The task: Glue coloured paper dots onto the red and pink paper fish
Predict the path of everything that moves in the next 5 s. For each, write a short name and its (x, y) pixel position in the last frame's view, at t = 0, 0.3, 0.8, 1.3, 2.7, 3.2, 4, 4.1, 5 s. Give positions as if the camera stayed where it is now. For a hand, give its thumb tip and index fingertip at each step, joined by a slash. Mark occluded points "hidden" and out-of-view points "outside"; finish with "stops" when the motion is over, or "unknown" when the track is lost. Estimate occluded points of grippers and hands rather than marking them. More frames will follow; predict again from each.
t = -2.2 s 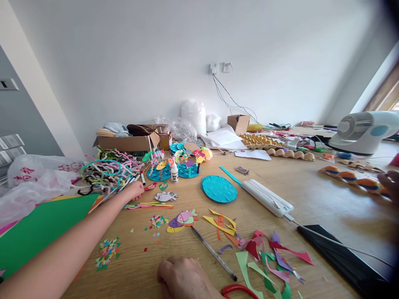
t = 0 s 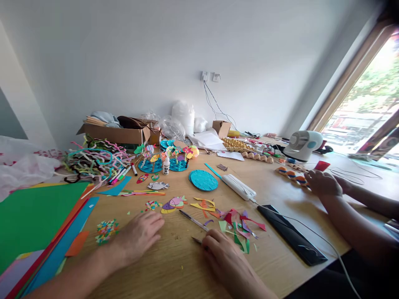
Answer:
pink paper fish: (176, 202) (176, 202) (179, 200) (176, 190) (151, 246) (149, 245) (151, 246) (151, 246) hidden
white glue bottle: (166, 164) (166, 164) (166, 164) (166, 164) (166, 164) (166, 164) (168, 163) (169, 161) (158, 259)
left hand: (155, 235)/(166, 227) (171, 204)/(176, 204) (173, 202)/(178, 205) (171, 189)/(174, 193) (129, 262)/(155, 250) (139, 258)/(151, 252) unknown
right hand: (207, 249)/(201, 255) (183, 254)/(182, 260) (180, 263)/(182, 263) (186, 254)/(184, 258) (166, 234)/(159, 235) (169, 177)/(172, 172) (164, 169)/(166, 167) (164, 168)/(166, 167) outside/(168, 249)

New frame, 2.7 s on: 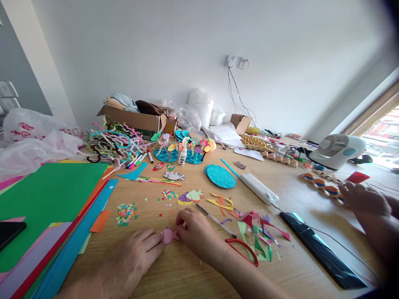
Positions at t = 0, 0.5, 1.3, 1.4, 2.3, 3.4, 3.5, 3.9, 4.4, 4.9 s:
white glue bottle: (183, 155) (183, 155) (185, 154) (187, 152) (186, 257) (181, 212) (180, 212) (179, 214) (178, 215) (176, 216)
left hand: (149, 248)/(174, 242) (159, 247)/(169, 243) unknown
right hand: (183, 226)/(176, 226) (186, 168)/(189, 164) (180, 160)/(182, 158) (181, 159)/(183, 158) outside/(192, 246) (173, 217)/(183, 216) (172, 218)/(182, 217) (170, 222)/(182, 220) (167, 223)/(177, 219) (165, 224)/(177, 221)

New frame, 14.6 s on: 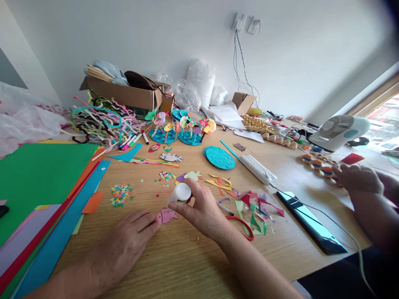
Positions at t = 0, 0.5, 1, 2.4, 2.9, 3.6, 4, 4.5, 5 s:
white glue bottle: (179, 195) (175, 196) (172, 199) (177, 201) (177, 201) (174, 204) (172, 199) (173, 198) (175, 198)
right hand: (167, 205)/(178, 198) (162, 205)/(175, 200) (160, 209)/(173, 202) (164, 211)/(179, 206) (163, 211)/(177, 204) (161, 216)/(176, 209) (160, 207)/(175, 202) (161, 206)/(177, 203) (163, 205)/(175, 202)

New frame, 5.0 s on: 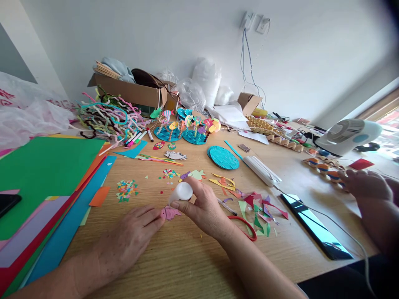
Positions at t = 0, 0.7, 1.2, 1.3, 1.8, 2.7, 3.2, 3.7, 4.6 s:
white glue bottle: (181, 194) (181, 197) (182, 199) (184, 196) (180, 197) (188, 195) (205, 180) (198, 183) (188, 138)
left hand: (150, 222)/(166, 221) (155, 221)/(168, 219) (152, 221)/(169, 220) (153, 221)/(170, 220) (153, 222)/(168, 221) (148, 224)/(167, 220) (153, 226)/(175, 217) (203, 189)/(197, 176) unknown
right hand: (169, 201)/(180, 198) (168, 205)/(181, 201) (169, 209)/(182, 204) (171, 206)/(182, 200) (166, 207)/(179, 200) (174, 204)/(183, 197) (212, 167)/(209, 172) (204, 174)/(191, 176) (185, 142)/(187, 141)

